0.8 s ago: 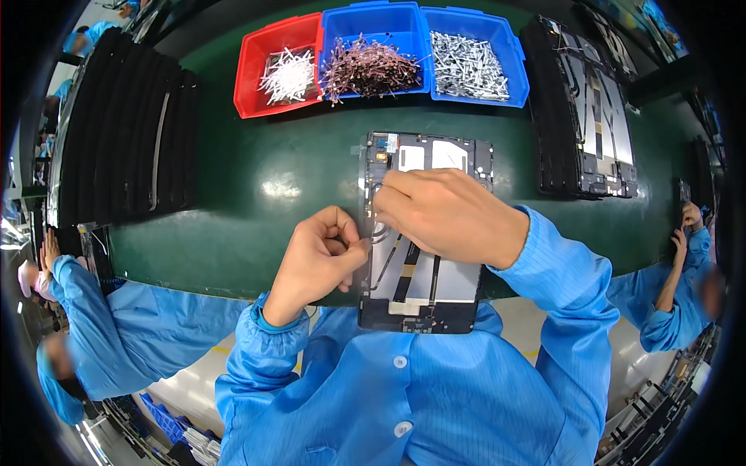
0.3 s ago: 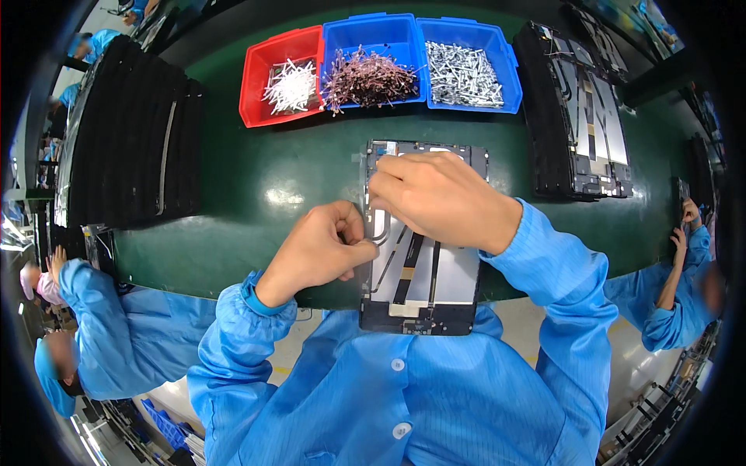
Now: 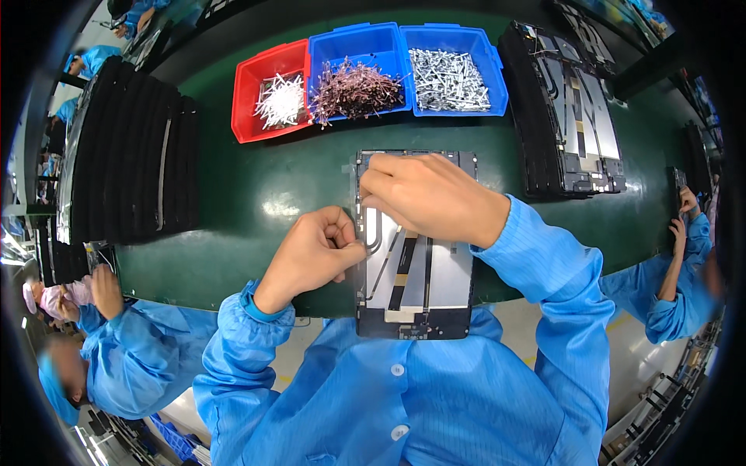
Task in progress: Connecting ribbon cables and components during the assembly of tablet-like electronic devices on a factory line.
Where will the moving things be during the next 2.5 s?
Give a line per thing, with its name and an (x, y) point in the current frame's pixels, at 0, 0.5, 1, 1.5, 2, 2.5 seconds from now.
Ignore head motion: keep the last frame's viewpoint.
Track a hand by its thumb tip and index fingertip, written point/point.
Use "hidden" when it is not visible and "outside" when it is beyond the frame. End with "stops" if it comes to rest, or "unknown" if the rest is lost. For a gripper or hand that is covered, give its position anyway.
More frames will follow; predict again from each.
left hand: (362, 250)/(349, 245) (359, 233)/(344, 225) (357, 212)/(342, 206) (360, 196)/(341, 194) (363, 193)/(348, 193) (357, 185)/(340, 192)
right hand: (376, 204)/(381, 192) (374, 196)/(385, 185) (374, 186)/(383, 177) (382, 180)/(391, 176) (436, 93)/(443, 93) (449, 90)/(449, 85)

